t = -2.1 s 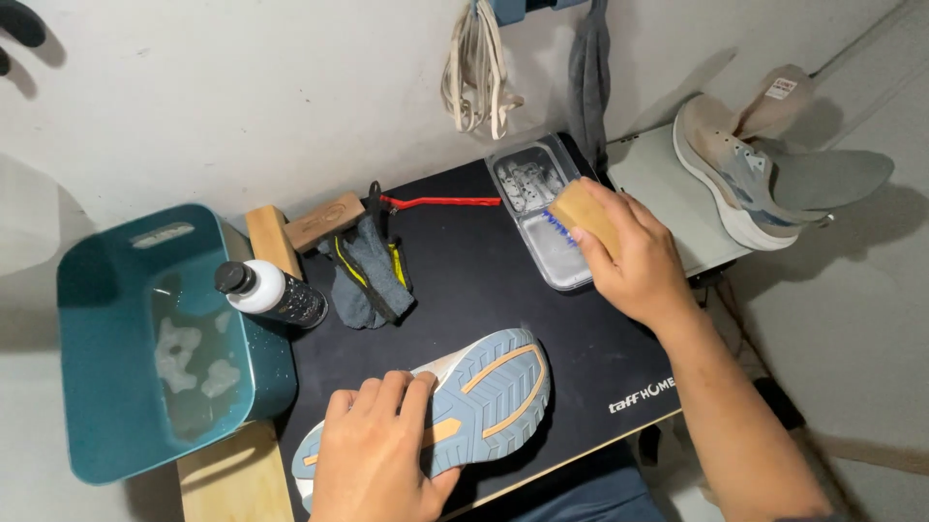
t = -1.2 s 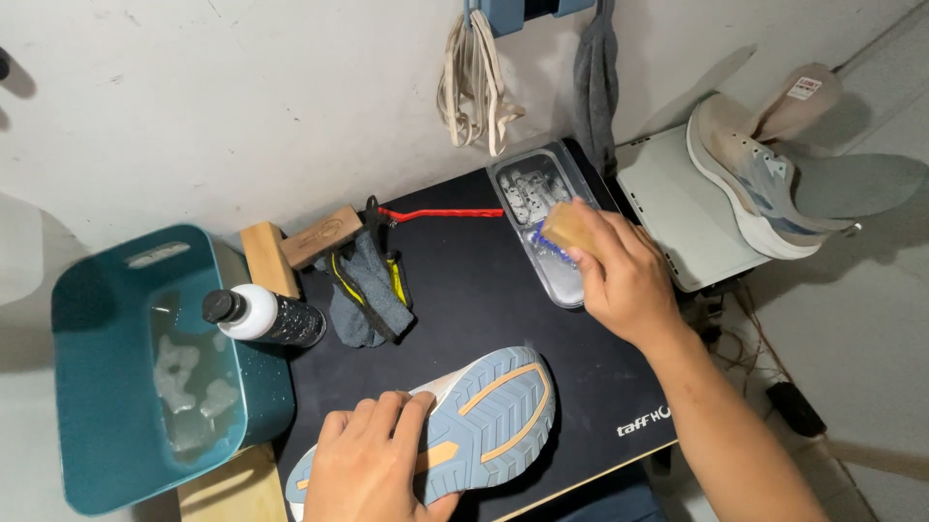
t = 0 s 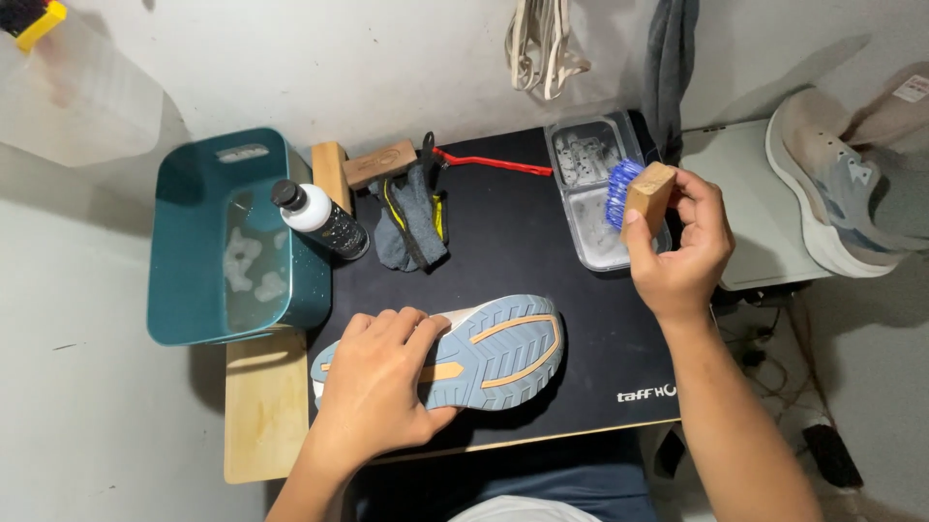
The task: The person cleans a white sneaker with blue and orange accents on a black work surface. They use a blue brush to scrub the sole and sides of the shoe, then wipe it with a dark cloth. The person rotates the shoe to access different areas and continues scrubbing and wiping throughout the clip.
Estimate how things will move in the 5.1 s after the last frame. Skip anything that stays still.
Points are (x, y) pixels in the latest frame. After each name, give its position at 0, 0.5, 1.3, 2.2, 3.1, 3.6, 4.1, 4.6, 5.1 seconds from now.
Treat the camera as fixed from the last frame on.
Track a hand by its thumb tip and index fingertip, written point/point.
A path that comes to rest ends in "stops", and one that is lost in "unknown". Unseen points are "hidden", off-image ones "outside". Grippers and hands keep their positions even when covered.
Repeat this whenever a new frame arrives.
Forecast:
white sneaker with blue and orange sole: (441, 360) (444, 357) (442, 365) (436, 367) (439, 380) (432, 390) stops
left hand: (453, 402)/(440, 330) (449, 404)/(439, 331) (452, 418)/(445, 340) (416, 406)/(443, 345) (458, 366)/(479, 333) (456, 435)/(473, 343) (461, 441)/(473, 346) stops
right hand: (638, 211)/(673, 177) (653, 214)/(694, 183) (621, 211)/(657, 173) (627, 208)/(662, 172) (633, 211)/(662, 173) (637, 209)/(666, 169) (626, 209)/(659, 172) (630, 207)/(675, 171) (617, 208)/(650, 181)

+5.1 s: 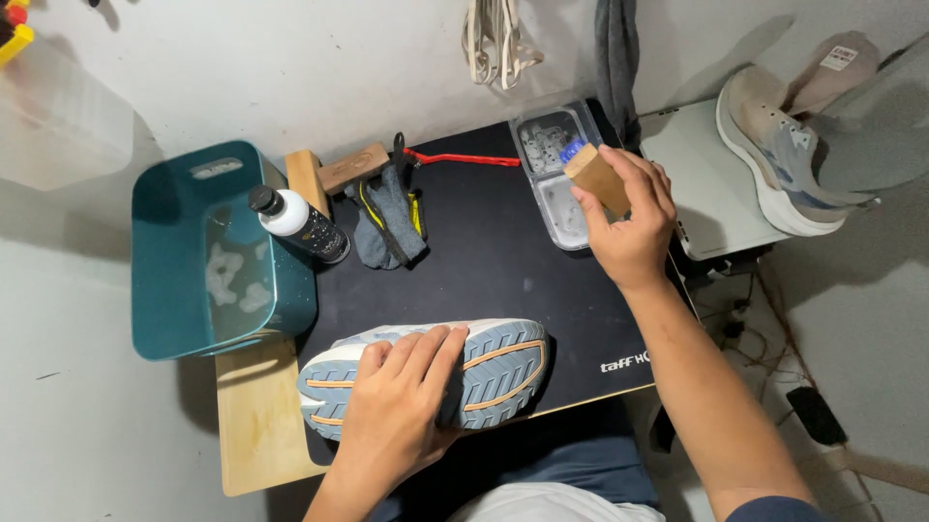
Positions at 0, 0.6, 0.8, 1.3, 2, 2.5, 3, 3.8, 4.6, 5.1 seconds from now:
white sneaker with blue and orange sole: (424, 377) (411, 378) (409, 379) (409, 378) (406, 378) (406, 369) (407, 368) (408, 364) (403, 368) (402, 369)
wooden brush with blue bristles: (595, 177) (604, 184) (604, 183) (597, 174) (530, 345) (544, 355) (549, 364) (540, 293) (515, 350) (508, 354)
left hand: (451, 418)/(458, 328) (437, 419)/(443, 334) (443, 417)/(440, 331) (491, 420)/(441, 326) (474, 425)/(449, 318) (477, 417)/(454, 312) (480, 416)/(456, 309) (478, 414)/(459, 310) (477, 415)/(438, 327) (476, 414)/(432, 323)
right hand: (579, 182)/(605, 153) (607, 181)/(627, 147) (605, 178)/(621, 149) (587, 179)/(615, 146) (532, 353)/(538, 312) (540, 364)/(553, 323) (546, 373)/(559, 333) (537, 289)/(557, 248) (512, 357)/(517, 318) (507, 366)/(507, 325)

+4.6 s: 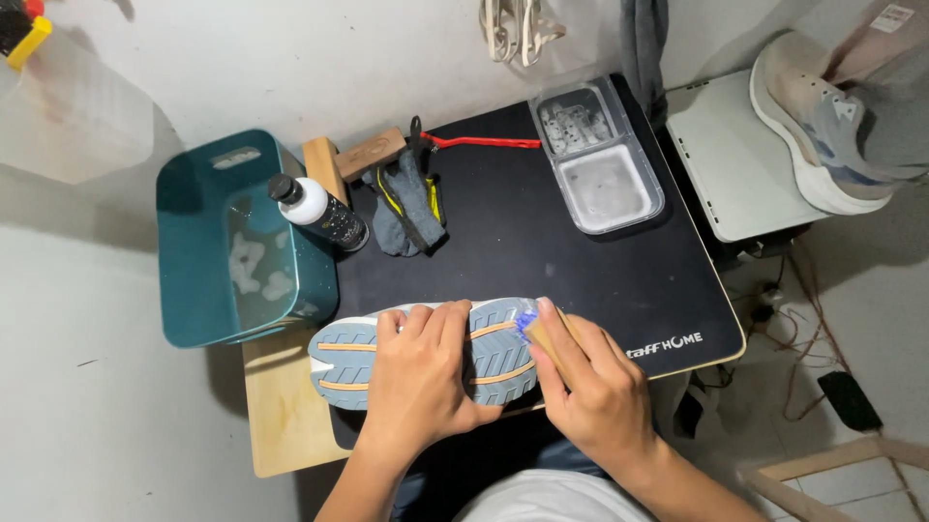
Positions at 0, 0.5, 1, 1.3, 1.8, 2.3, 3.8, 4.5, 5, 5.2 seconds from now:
white sneaker with blue and orange sole: (427, 354) (426, 355) (426, 365) (431, 363) (442, 369) (442, 369) (440, 363) stops
wooden brush with blue bristles: (543, 336) (536, 341) (556, 355) (566, 338) (568, 340) (569, 338) (565, 334) (527, 329) (457, 358) (528, 323)
dark gray cloth with yellow trim: (406, 206) (406, 206) (406, 206) (406, 206) (410, 186) (401, 192) (402, 208) stops
left hand: (503, 401)/(463, 314) (502, 401)/(456, 310) (403, 401)/(369, 340) (454, 411)/(378, 337) (392, 238)/(434, 182) (385, 232)/(372, 262) (465, 397)/(426, 318) (470, 409)/(446, 323) (462, 389)/(440, 327) (466, 407)/(442, 325)
right hand: (539, 344)/(545, 304) (534, 352)/(534, 312) (553, 368)/(570, 324) (562, 348)/(589, 303) (560, 354)/(591, 312) (561, 353)/(592, 310) (558, 348)/(588, 308) (518, 347)/(550, 291) (465, 369)/(442, 343) (566, 338)/(539, 304)

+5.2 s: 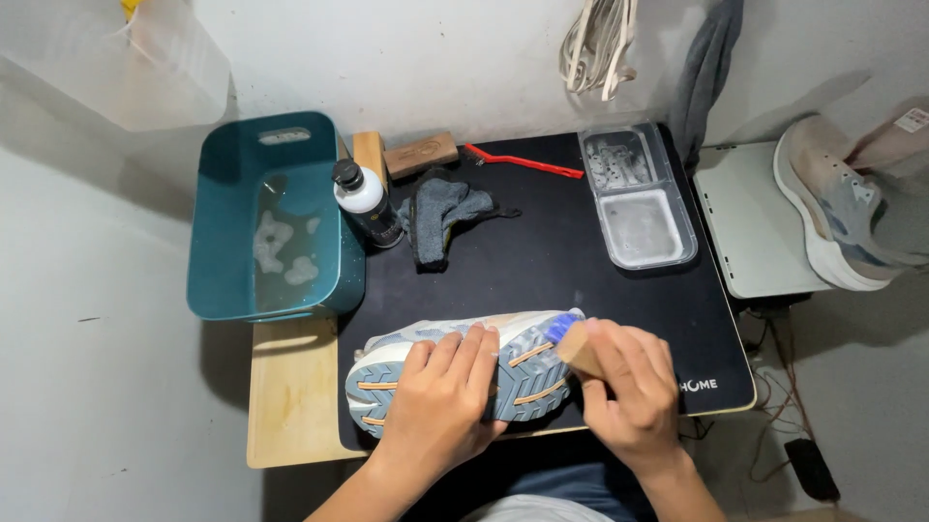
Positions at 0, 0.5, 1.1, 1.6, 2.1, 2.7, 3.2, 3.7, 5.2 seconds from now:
white sneaker with blue and orange sole: (462, 373) (463, 372) (469, 367) (485, 363) (507, 378) (501, 368) (459, 366) (459, 362) (483, 348)
wooden brush with blue bristles: (576, 345) (597, 329) (682, 327) (704, 340) (701, 344) (697, 344) (693, 340) (695, 346) (694, 335)
left hand: (490, 421)/(488, 334) (495, 421)/(492, 334) (515, 413)/(499, 332) (541, 412)/(507, 331) (530, 442)/(478, 353) (524, 432)/(473, 344) (496, 419)/(492, 325) (515, 439)/(495, 323) (531, 403)/(530, 294)
right hand: (609, 365)/(594, 328) (594, 350)/(610, 309) (746, 329)/(685, 309) (767, 344)/(698, 328) (766, 346)/(697, 330) (763, 346)/(694, 330) (759, 342)/(690, 326) (757, 348)/(691, 332) (758, 336)/(688, 321)

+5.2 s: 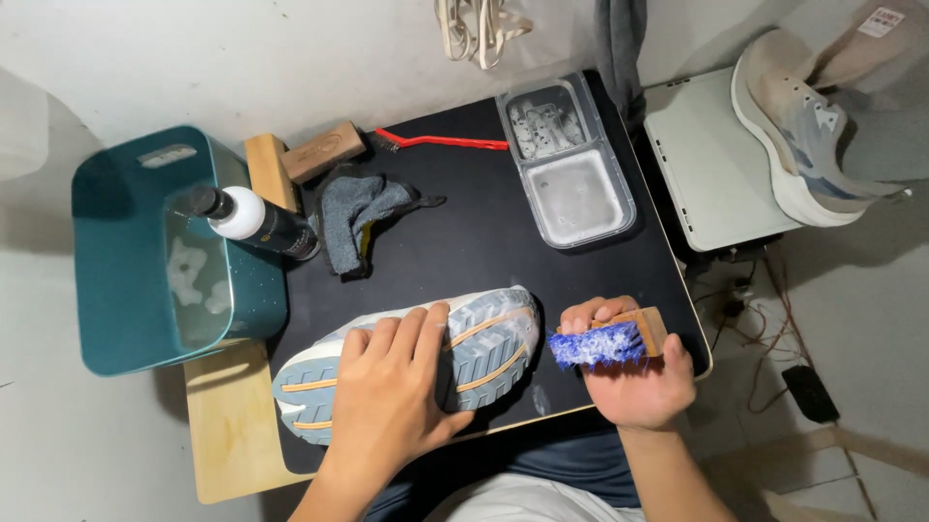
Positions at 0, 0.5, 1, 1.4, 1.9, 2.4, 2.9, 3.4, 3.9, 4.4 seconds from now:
white sneaker with blue and orange sole: (409, 362) (402, 370) (402, 375) (407, 371) (404, 371) (401, 371) (405, 379) (400, 414) (383, 449) (413, 455)
wooden brush with blue bristles: (607, 339) (599, 342) (596, 343) (593, 344) (586, 342) (587, 343) (590, 346) (575, 379) (570, 496) outside
left hand: (463, 416)/(436, 309) (448, 409)/(432, 318) (436, 416)/(424, 329) (421, 438)/(368, 327) (418, 428)/(368, 335) (417, 427)/(369, 336) (423, 437)/(378, 357) (416, 455)/(367, 417) (444, 484)/(408, 369) (466, 493)/(446, 420)
right hand: (675, 336)/(600, 324) (669, 341)/(596, 328) (663, 342)/(591, 330) (658, 343)/(587, 327) (651, 338)/(583, 327) (652, 339)/(583, 327) (657, 341)/(586, 332) (628, 343)/(561, 350) (658, 488)/(547, 463) outside

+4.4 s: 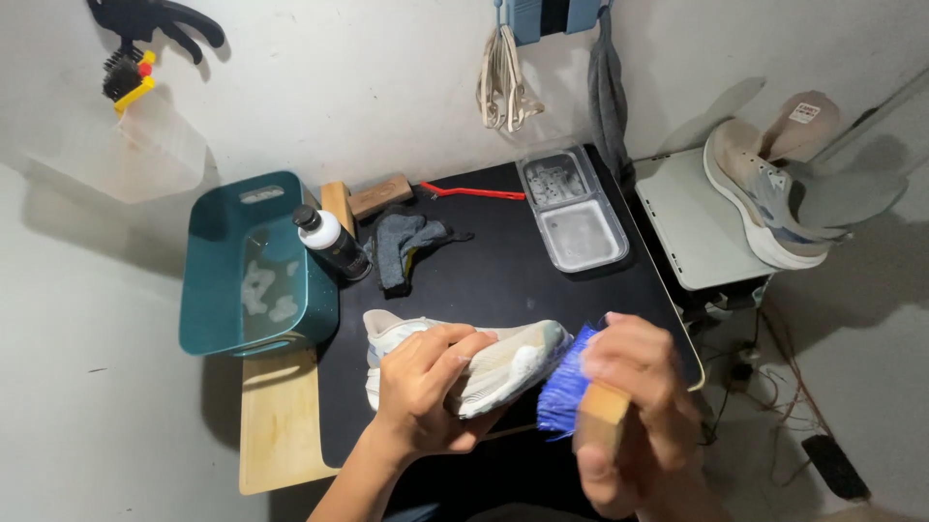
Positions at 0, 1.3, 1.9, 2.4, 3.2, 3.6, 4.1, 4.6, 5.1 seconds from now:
white sneaker with blue and orange sole: (464, 365) (490, 330) (490, 325) (491, 332) (498, 330) (501, 337) (500, 324) (500, 327) (493, 342)
wooden brush with blue bristles: (584, 399) (537, 366) (544, 354) (610, 309) (532, 377) (642, 297) (653, 311) (660, 317) (645, 318)
left hand: (502, 397)/(489, 340) (517, 365)/(513, 320) (517, 352)/(516, 316) (535, 362)/(521, 324) (513, 356)/(521, 320) (536, 368)/(529, 327) (529, 360)/(521, 310) (523, 372)/(518, 319) (509, 384)/(501, 334)
right hand: (590, 455)/(590, 374) (507, 441)/(510, 390) (516, 406)/(519, 380) (597, 323)/(600, 302) (500, 418)/(506, 400) (694, 288)/(650, 286) (705, 285)/(665, 305) (718, 291)/(674, 301) (713, 303)/(641, 278)

